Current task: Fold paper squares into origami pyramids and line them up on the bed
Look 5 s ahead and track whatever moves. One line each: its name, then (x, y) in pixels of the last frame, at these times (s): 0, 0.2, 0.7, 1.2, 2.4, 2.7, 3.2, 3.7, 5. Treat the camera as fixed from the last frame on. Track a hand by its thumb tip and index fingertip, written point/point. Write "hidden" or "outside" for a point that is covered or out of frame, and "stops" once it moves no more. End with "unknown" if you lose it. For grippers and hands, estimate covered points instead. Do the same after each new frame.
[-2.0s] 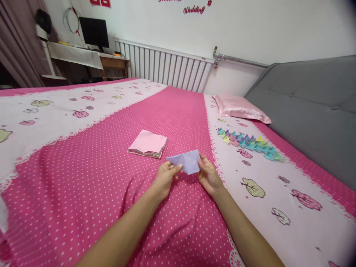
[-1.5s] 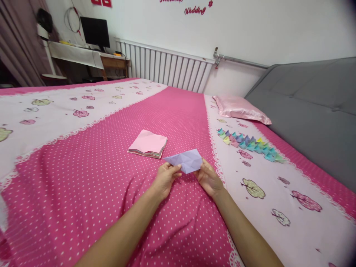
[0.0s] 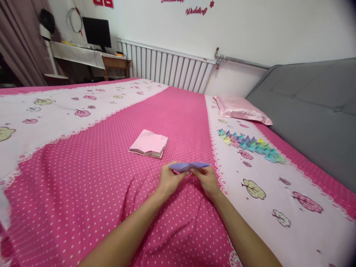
lavender origami paper: (189, 166) (190, 166) (188, 165) (183, 158) (189, 167) (190, 167) (191, 168) (193, 176) (190, 180)
left hand: (191, 172)/(188, 170) (193, 172)/(189, 168) (194, 172)/(193, 176) (181, 159)/(184, 164) (184, 163)/(188, 168) (184, 163)/(187, 168) (185, 164)/(187, 170) (186, 169)/(185, 161) (191, 190)/(186, 172)
right hand: (190, 169)/(189, 167) (193, 167)/(190, 169) (194, 165)/(194, 172) (192, 169)/(194, 171) (199, 168)/(191, 160) (197, 170)/(192, 160) (195, 169)/(192, 161) (189, 174)/(187, 165) (193, 176)/(184, 168)

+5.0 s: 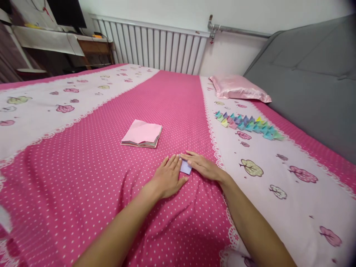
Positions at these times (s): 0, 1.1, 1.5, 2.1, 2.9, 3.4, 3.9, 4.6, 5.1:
lavender origami paper: (186, 167) (184, 165) (186, 163) (185, 163) (184, 164) (184, 164) (185, 164) (183, 159) (182, 154)
left hand: (187, 177)/(182, 160) (181, 172)/(176, 175) (179, 169)/(179, 171) (179, 165)/(177, 171) (176, 162)/(172, 163) (180, 163)/(178, 162) (175, 166)/(179, 162) (173, 170)/(180, 161) (185, 160)/(184, 158)
right hand: (189, 163)/(180, 156) (194, 181)/(187, 158) (195, 166)/(188, 157) (194, 163)/(189, 159) (188, 160)/(188, 156) (186, 162)/(185, 158) (195, 162)/(185, 158) (191, 159)/(184, 157) (187, 160)/(186, 147)

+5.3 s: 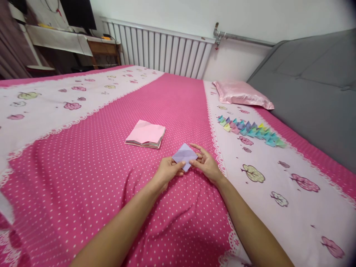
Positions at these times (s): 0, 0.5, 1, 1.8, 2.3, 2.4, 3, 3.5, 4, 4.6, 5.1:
left hand: (191, 162)/(189, 162) (190, 163)/(188, 163) (190, 163)/(189, 163) (190, 161)/(189, 167) (187, 156)/(189, 163) (187, 155)/(189, 162) (187, 161)/(186, 161) (190, 162)/(187, 160) (190, 161)/(185, 165) (184, 157)/(184, 157) (181, 154)/(182, 149)
right hand: (191, 161)/(191, 144) (191, 160)/(190, 146) (199, 154)/(191, 158) (190, 163)/(190, 154) (192, 158)/(191, 152) (192, 157)/(191, 152) (189, 163)/(187, 155) (190, 160)/(188, 161) (190, 162)/(188, 161) (191, 160)/(190, 156) (195, 157)/(193, 156)

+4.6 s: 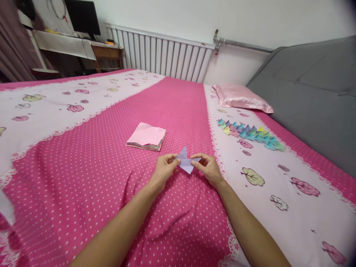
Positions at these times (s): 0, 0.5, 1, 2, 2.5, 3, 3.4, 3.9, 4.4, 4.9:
lavender origami paper: (186, 161) (185, 155) (187, 157) (194, 161) (191, 162) (188, 163) (190, 172) (185, 159) stops
left hand: (184, 159)/(185, 159) (182, 156)/(182, 152) (183, 163)/(185, 157) (187, 167)/(194, 165) (193, 167)/(194, 167) (183, 163)/(183, 166) (187, 170)/(186, 171) (183, 157)/(185, 160) stops
right hand: (191, 162)/(191, 159) (195, 159)/(193, 159) (196, 158)/(194, 157) (192, 163)/(192, 157) (194, 161)/(195, 161) (189, 162)/(187, 164) (193, 160)/(194, 165) (193, 160)/(188, 156) (190, 166)/(187, 158) (190, 166)/(187, 159)

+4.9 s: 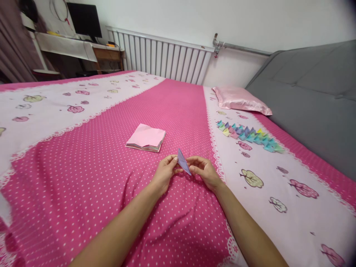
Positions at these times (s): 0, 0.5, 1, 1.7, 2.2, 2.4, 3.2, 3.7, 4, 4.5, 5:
lavender origami paper: (183, 162) (183, 162) (188, 166) (190, 167) (185, 169) (185, 169) (188, 170) (188, 169) (188, 170) (185, 166) (185, 161)
left hand: (182, 157)/(182, 160) (182, 157)/(182, 160) (187, 163)/(189, 167) (194, 172)/(194, 170) (181, 171)/(187, 161) (182, 169)/(187, 160) (182, 173)/(186, 162) (185, 171)/(190, 158) (184, 171)/(189, 158) (186, 164)/(184, 153) (190, 162)/(188, 152)
right hand: (189, 168)/(187, 161) (189, 167)/(186, 161) (189, 165)/(188, 153) (190, 170)/(184, 158) (189, 167)/(181, 161) (190, 166)/(181, 161) (187, 169)/(181, 161) (189, 166)/(188, 161) (190, 167)/(188, 164) (193, 167)/(183, 157) (192, 170)/(184, 160)

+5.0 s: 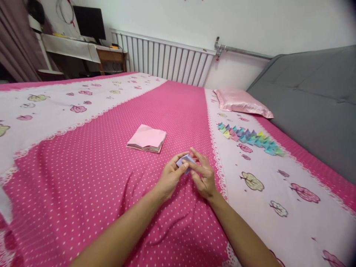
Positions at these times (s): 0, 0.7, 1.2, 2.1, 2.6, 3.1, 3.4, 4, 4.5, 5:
lavender origami paper: (186, 162) (188, 162) (187, 163) (187, 166) (187, 173) (184, 170) (188, 164) (187, 164) (190, 169) (191, 170)
left hand: (190, 163)/(189, 153) (186, 161)/(185, 159) (187, 161)/(185, 160) (187, 162)/(185, 163) (188, 163)/(186, 162) (186, 158)/(186, 168) (181, 155)/(188, 166) (191, 167)/(190, 171) (193, 176)/(191, 174) (193, 180)/(191, 178)
right hand: (193, 171)/(184, 161) (190, 165)/(194, 156) (190, 165)/(192, 159) (190, 163)/(192, 157) (188, 166)/(187, 166) (187, 165)/(187, 167) (193, 160)/(193, 161) (188, 167)/(186, 161) (192, 161)/(190, 164) (196, 159)/(197, 169)

